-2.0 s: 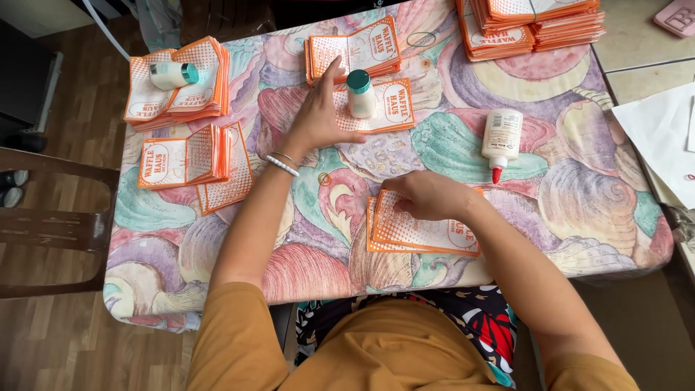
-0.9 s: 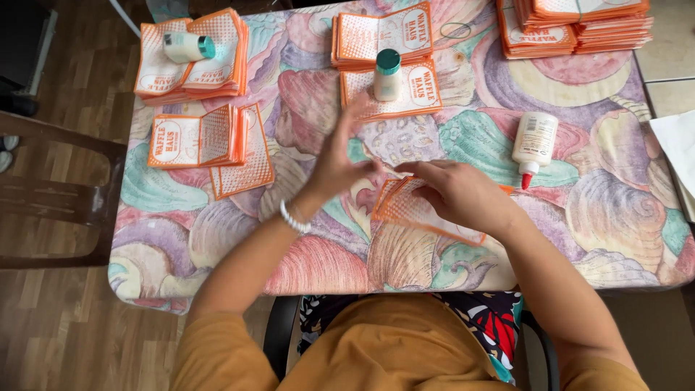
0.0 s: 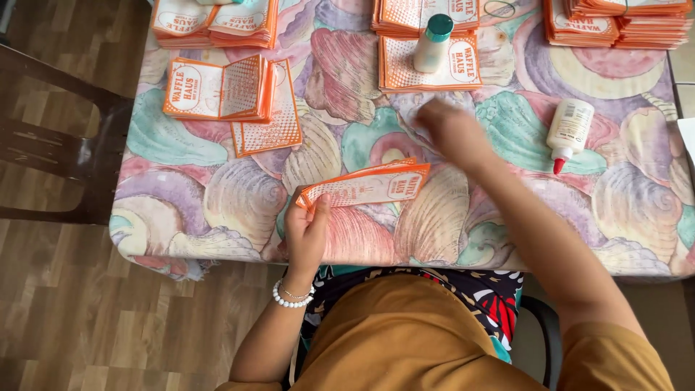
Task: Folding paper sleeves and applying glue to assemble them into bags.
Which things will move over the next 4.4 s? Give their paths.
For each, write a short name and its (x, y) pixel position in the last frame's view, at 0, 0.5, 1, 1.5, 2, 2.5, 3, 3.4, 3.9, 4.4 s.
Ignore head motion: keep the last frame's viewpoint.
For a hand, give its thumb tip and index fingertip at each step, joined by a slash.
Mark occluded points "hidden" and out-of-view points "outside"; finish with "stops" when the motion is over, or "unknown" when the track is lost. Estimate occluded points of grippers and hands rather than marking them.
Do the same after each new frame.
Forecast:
white glue bottle with red tip: (569, 129) (569, 129) (569, 129) (574, 124) (583, 85) (583, 85) (578, 82) (467, 113) (436, 104) (436, 104)
small tan rubber band: hidden hidden hidden hidden (483, 107) (514, 74) stops
orange Waffle Haus paper sleeve: (364, 188) (405, 181) (405, 189) (398, 187) (378, 179) (395, 166) (379, 187) (390, 194) (431, 192) (446, 173)
orange Waffle Haus paper sleeve: hidden hidden hidden hidden hidden hidden hidden hidden (383, 179) (361, 172)
left hand: (325, 197)/(329, 192) (365, 182)/(363, 178) (380, 209)/(312, 153) (369, 192)/(360, 211) (350, 193)/(357, 203) (370, 178)/(376, 188) (358, 194)/(361, 198) (361, 197)/(361, 208) (389, 198)/(385, 197) (361, 175)/(354, 138)
right hand: (416, 124)/(422, 122) (445, 170)/(465, 106) (444, 183)/(467, 128) (529, 123)/(625, 81) (479, 109)/(491, 95) (447, 147)/(452, 123) (539, 93)/(610, 62) (468, 135)/(478, 103) (424, 183)/(449, 158) (443, 161)/(461, 147)

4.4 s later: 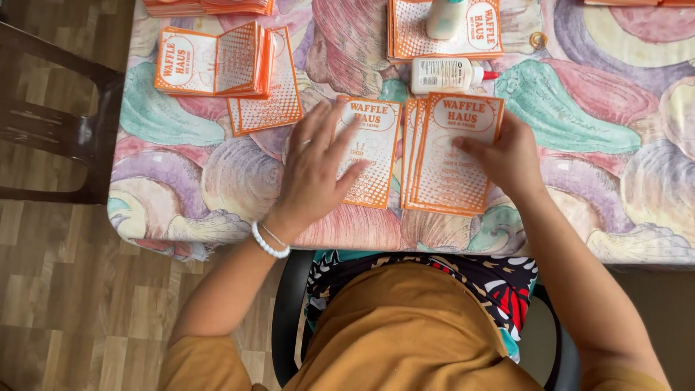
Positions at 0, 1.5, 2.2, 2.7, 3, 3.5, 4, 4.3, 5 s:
orange Waffle Haus paper sleeve: (457, 153) (526, 150) (531, 144) (615, 148) (612, 153) (597, 144) (646, 143) (667, 153) (676, 164)
orange Waffle Haus paper sleeve: (364, 153) (353, 149) (354, 145) (354, 145) (354, 145) (350, 139) (343, 129) (341, 132) (336, 143)
orange Waffle Haus paper sleeve: (410, 154) (421, 150) (422, 147) (422, 145) (425, 147) (412, 149) (400, 145) stops
orange Waffle Haus paper sleeve: hidden (470, 151) (474, 144) (496, 143) (496, 143) (496, 143) (489, 138) (474, 140) (472, 145)
orange Waffle Haus paper sleeve: hidden hidden (488, 140) (546, 150) (542, 155) (530, 151) (543, 154) stops
orange Waffle Haus paper sleeve: hidden hidden hidden (568, 142) (569, 144) (558, 132) (600, 134) (619, 141) (616, 149)
left hand: (363, 158)/(355, 116) (413, 210)/(430, 166) (439, 221)/(464, 182) (437, 218)/(464, 182) (429, 207)/(459, 160) (388, 197)/(413, 157) (428, 195)/(459, 162) (428, 199)/(450, 168) (348, 177)/(357, 133)
right hand: (454, 141)/(475, 124) (529, 130)/(552, 147) (535, 125)/(552, 145) (609, 136)/(622, 136) (607, 141)/(617, 148) (591, 141)/(604, 157) (636, 139)/(643, 145) (656, 149)/(666, 151) (684, 158)/outside

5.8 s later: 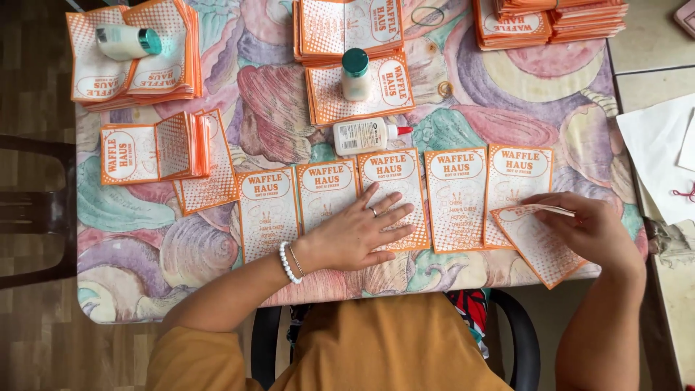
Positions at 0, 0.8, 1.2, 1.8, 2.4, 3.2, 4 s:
white glue bottle with red tip: (366, 136) (366, 136) (366, 136) (365, 136) (520, 123) (648, 239) (592, 265)
small white bottle with green cap: (355, 75) (339, 55) (329, 49) (342, 73) stops
orange Waffle Haus paper sleeve: (540, 239) (451, 51) (363, 80) (361, 90) stops
orange Waffle Haus paper sleeve: (518, 190) (518, 190) (518, 190) (518, 190) (518, 190) (537, 191) (548, 195)
left hand: (395, 255)/(414, 230) (345, 71)/(327, 57) (340, 63)/(316, 46) (325, 166)/(315, 145) (425, 255)/(427, 254) (521, 234)/(541, 224) (524, 221)/(533, 193)
right hand: (540, 216)/(529, 204) (476, 62)/(492, 54) (377, 82)/(404, 57) (389, 156)/(379, 131) (506, 147)/(514, 132) (647, 245)/(646, 239) (593, 263)/(570, 244)

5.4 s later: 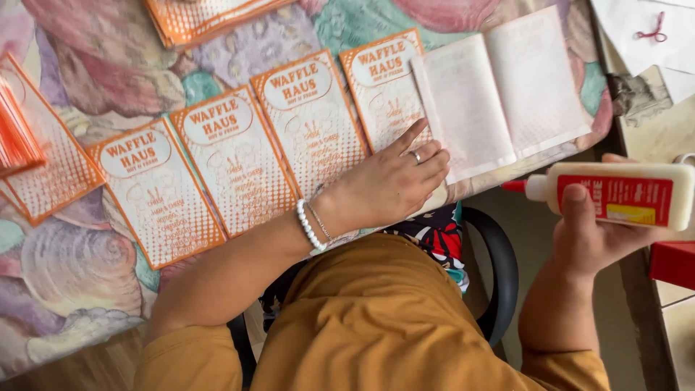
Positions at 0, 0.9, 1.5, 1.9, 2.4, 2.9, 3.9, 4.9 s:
white glue bottle with red tip: (614, 194) (529, 177) (519, 188) (528, 184) (572, 175) (580, 173) (612, 177) (619, 189)
orange Waffle Haus paper sleeve: (500, 96) (486, 101) (486, 109) (487, 108) (488, 108) (490, 108) (489, 111) (435, 123)
left hand: (435, 189)/(445, 168) (425, 197)/(437, 176) (426, 194)/(436, 178) (423, 198)/(436, 176) (423, 197)/(432, 177) (422, 196)/(432, 176) (425, 198)/(449, 180) (422, 181)/(437, 171)
right hand: (575, 188)/(647, 188) (505, 163)/(525, 169) (500, 172)/(524, 184) (510, 167)/(536, 169) (552, 160)/(583, 172) (562, 155)/(585, 162) (612, 164)/(626, 171) (612, 179)/(634, 182)

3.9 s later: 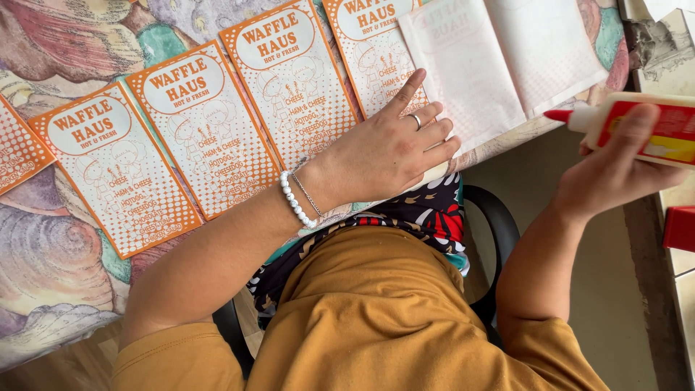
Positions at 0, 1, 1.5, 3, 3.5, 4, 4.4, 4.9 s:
white glue bottle with red tip: (641, 128) (648, 144) (519, 164) (535, 148) (568, 136) (595, 119) (605, 113) (606, 121)
orange Waffle Haus paper sleeve: (502, 54) (439, 75) (437, 69) (431, 72) (432, 69) (429, 69) (427, 70) (436, 70)
left hand: (428, 163)/(456, 142) (425, 144)/(441, 132) (423, 159)/(429, 130) (416, 163)/(425, 133) (415, 163)/(430, 129) (413, 163)/(423, 134) (414, 163)/(427, 131) (413, 160)/(419, 139)
right hand: (644, 111)/(657, 121) (640, 131)/(661, 135) (488, 156)/(509, 156) (510, 130)/(538, 138) (545, 116)/(577, 121) (574, 100)/(599, 106) (590, 92)/(615, 99) (591, 103)/(643, 108)

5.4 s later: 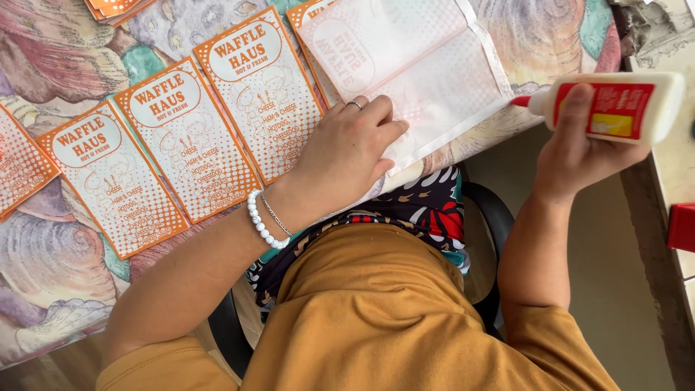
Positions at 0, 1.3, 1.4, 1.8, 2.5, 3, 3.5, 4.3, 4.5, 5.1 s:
white glue bottle with red tip: (608, 108) (593, 85) (592, 83) (585, 90) stops
orange Waffle Haus paper sleeve: (404, 72) (474, 117) (482, 117) (451, 125) (469, 217) (451, 240) (413, 270) (384, 239) (396, 267) (413, 216)
left hand: (389, 167)/(397, 136) (444, 120)/(473, 51) (474, 126)/(468, 75) (437, 118)/(441, 52) (428, 200)/(419, 173) (408, 218)/(402, 210) (382, 234)/(384, 228) (280, 296)/(254, 214) (361, 245)/(361, 219) (306, 213)/(306, 200)
right hand: (587, 94)/(638, 98) (597, 108)/(662, 101) (593, 128)/(659, 119) (584, 186)/(637, 172) (493, 201)/(638, 144) (511, 204)/(664, 164) (447, 269)/(474, 212) (418, 232)/(475, 145) (429, 256)/(473, 158) (510, 177)/(608, 119)

